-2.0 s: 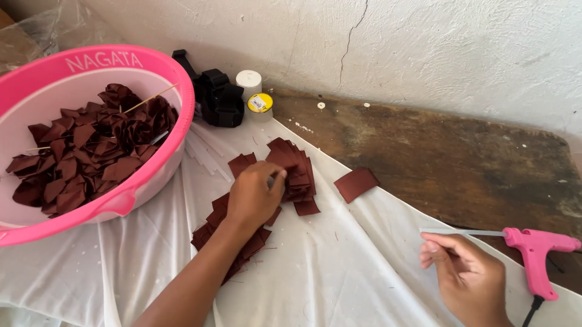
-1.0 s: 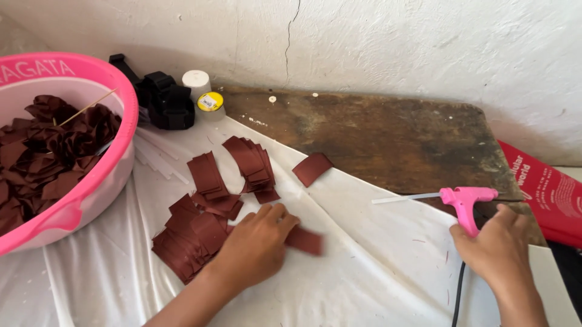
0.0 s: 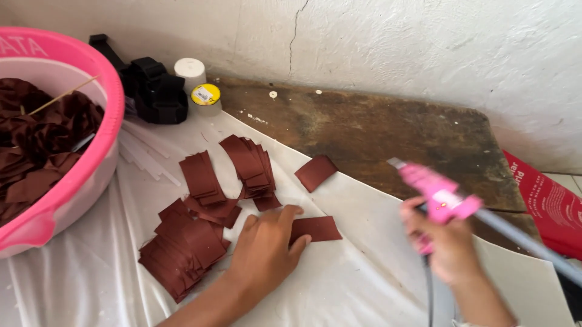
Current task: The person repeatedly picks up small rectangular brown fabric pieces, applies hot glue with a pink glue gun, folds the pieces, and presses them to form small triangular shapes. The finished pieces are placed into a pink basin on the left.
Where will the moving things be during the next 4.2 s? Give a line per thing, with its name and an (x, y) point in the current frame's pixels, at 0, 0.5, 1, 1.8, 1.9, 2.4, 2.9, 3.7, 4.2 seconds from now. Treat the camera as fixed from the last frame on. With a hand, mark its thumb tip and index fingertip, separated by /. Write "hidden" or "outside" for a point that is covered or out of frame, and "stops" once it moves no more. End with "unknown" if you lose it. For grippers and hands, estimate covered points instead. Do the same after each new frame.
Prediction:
pink glue gun: (440, 194) (382, 263) (378, 257) (459, 236) (467, 217) (460, 215) stops
brown fabric piece: (314, 230) (314, 236) (314, 231) (316, 239) (317, 242) (319, 240) (320, 235) stops
left hand: (304, 240)/(297, 213) (306, 245)/(308, 232) (307, 239)/(308, 225) (304, 246)/(306, 236) (304, 249)/(305, 241) (308, 246)/(312, 233) (310, 241)/(313, 229) (313, 240)/(317, 228) (314, 239)/(315, 233)
right hand: (404, 213)/(411, 204) (364, 269)/(384, 278) (365, 263)/(386, 276) (439, 248)/(454, 252) (460, 242)/(471, 233) (345, 244)/(341, 251) (342, 239)/(337, 241) (345, 242)/(336, 247) (342, 244)/(337, 246)

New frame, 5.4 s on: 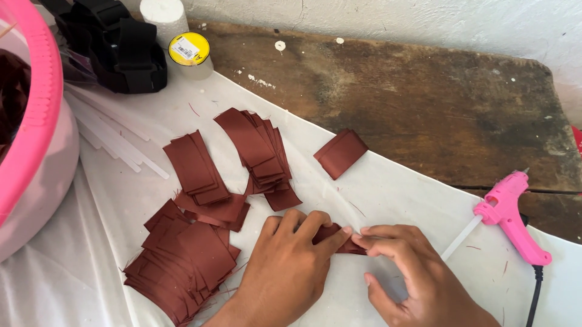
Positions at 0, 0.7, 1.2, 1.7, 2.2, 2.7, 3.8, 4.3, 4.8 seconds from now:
pink glue gun: (507, 205) (507, 205) (507, 205) (507, 205) (491, 195) (557, 191) (414, 262) (423, 266) (501, 170)
brown fabric piece: (334, 238) (336, 239) (343, 243) (338, 245) (332, 246) (352, 304) (342, 237) (342, 233) (337, 241)
left hand: (324, 244)/(348, 230) (321, 246)/(343, 224) (320, 249)/(333, 229) (324, 251)/(325, 237) (306, 217)/(325, 203) (346, 280)/(355, 260) (323, 240)/(334, 230) (324, 237)/(335, 226) (322, 243)/(333, 239)
right hand: (369, 273)/(370, 256) (354, 291)/(358, 244) (351, 303)/(358, 225) (454, 276)/(443, 274) (493, 236)/(514, 198) (528, 237)/(526, 202) (405, 272)/(425, 280) (411, 271)/(443, 278) (493, 192)/(514, 175)

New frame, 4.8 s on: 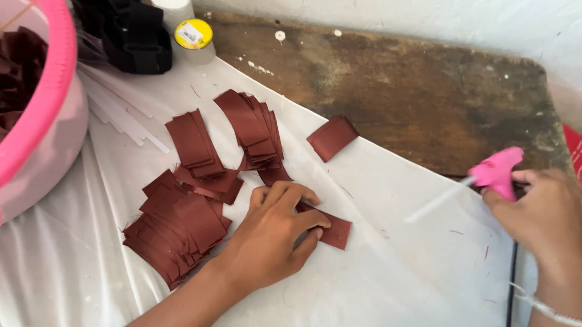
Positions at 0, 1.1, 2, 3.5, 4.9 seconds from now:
pink glue gun: (497, 172) (487, 182) (487, 182) (555, 149) (414, 247)
brown fabric piece: (330, 229) (319, 221) (322, 224) (328, 218) (331, 238)
left hand: (316, 230)/(327, 227) (316, 228)/(329, 232) (334, 239)/(320, 242) (322, 232)/(328, 196) (323, 256)/(334, 217)
right hand: (488, 193)/(510, 177) (339, 227)/(340, 233) (340, 228)/(344, 220) (522, 180)/(557, 152) (394, 258)/(403, 266)

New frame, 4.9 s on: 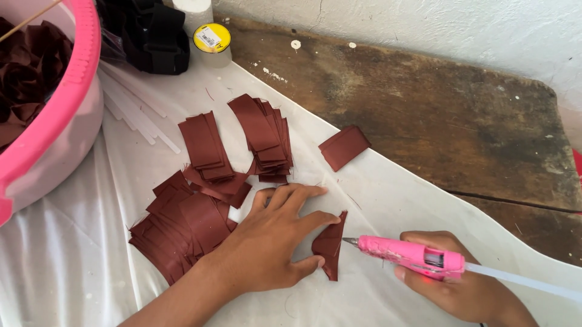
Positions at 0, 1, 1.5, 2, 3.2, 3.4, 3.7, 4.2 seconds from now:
pink glue gun: (412, 257) (465, 230) (477, 190) stops
brown fabric piece: (330, 244) (329, 244) (329, 240) (327, 236) (329, 229) (331, 228) (331, 236) (327, 246)
left hand: (321, 262)/(334, 224) (320, 261)/(334, 222) (320, 258)/(333, 218) (320, 257)/(331, 218) (329, 250)/(328, 201) (332, 248)/(333, 210) (326, 253)/(332, 226) (321, 266)/(329, 240)
right hand: (392, 267)/(400, 277) (448, 249)/(441, 237) (387, 255)/(388, 237) (338, 254)/(339, 258) (352, 253)/(338, 252) (350, 260)/(344, 262) (375, 222)/(368, 216) (346, 225)/(344, 205)

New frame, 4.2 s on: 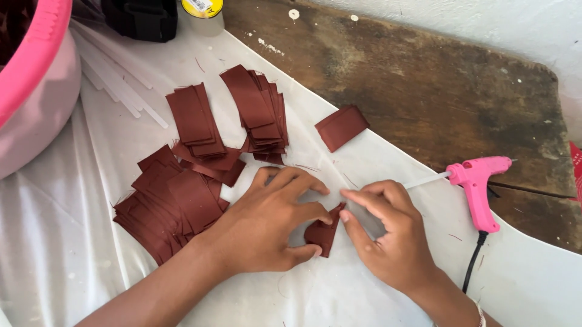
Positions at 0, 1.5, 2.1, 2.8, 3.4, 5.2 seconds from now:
left hand: (317, 252)/(326, 225) (319, 251)/(336, 225) (321, 250)/(328, 226) (324, 254)/(336, 219) (315, 223)/(319, 224) outside
right hand: (344, 211)/(343, 191) (374, 233)/(348, 227) (353, 245)/(337, 241) (378, 227)/(383, 218) (431, 192)/(435, 196) (460, 204)/(469, 199)

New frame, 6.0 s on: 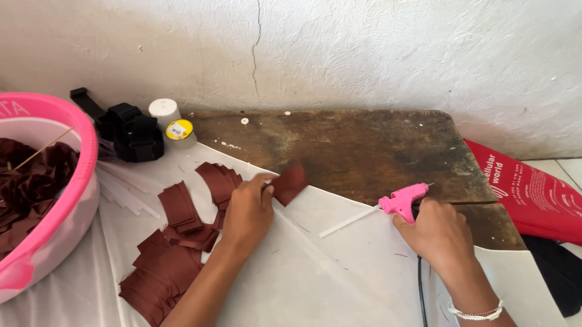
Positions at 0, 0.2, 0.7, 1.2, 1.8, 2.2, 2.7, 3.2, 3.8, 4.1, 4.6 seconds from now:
pink glue gun: (403, 201) (405, 200) (431, 179) (370, 259) (368, 264) (371, 257) (377, 253) (413, 184) (401, 182) stops
brown fabric piece: (288, 184) (293, 187) (314, 263) (314, 266) (316, 263) (319, 262) (320, 260) (319, 258) (321, 265) (314, 267) (313, 268)
left hand: (267, 190)/(274, 179) (275, 198)/(278, 179) (296, 274)/(296, 257) (302, 271)/(292, 263) (304, 267)/(304, 255) (305, 265)/(305, 255) (305, 265)/(305, 254) (302, 264)/(307, 251) (306, 267)/(311, 256) stops
right hand: (397, 218)/(421, 228) (401, 215)/(417, 220) (427, 190)/(412, 182) (359, 272)/(375, 261) (356, 279)/(384, 274) (360, 276)/(391, 270) (371, 272)/(366, 263) (421, 201)/(424, 186) (331, 250)/(330, 256) (323, 255)/(322, 257) (326, 259)/(324, 264)

